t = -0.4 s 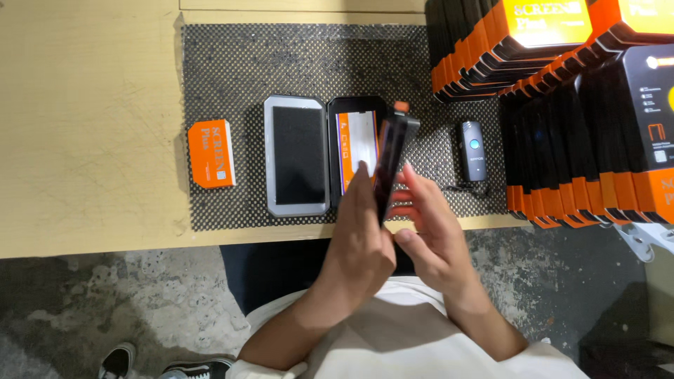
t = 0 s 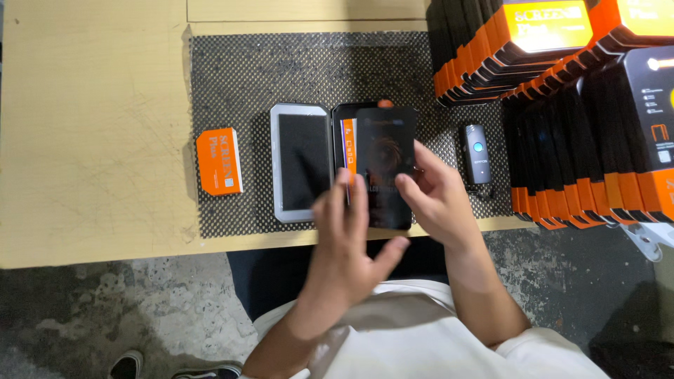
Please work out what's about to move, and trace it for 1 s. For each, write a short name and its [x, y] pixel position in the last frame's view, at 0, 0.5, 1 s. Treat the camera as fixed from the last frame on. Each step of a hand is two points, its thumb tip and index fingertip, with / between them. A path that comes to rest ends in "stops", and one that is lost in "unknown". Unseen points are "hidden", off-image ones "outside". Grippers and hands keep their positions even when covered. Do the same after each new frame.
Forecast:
black screen protector applicator with orange tab: [384, 168] [364, 157] [358, 161]
left hand: [401, 240]/[359, 177] [303, 204]/[268, 172] [335, 215]/[308, 172]
right hand: [396, 176]/[395, 135] [370, 161]/[388, 113] [363, 168]/[380, 135]

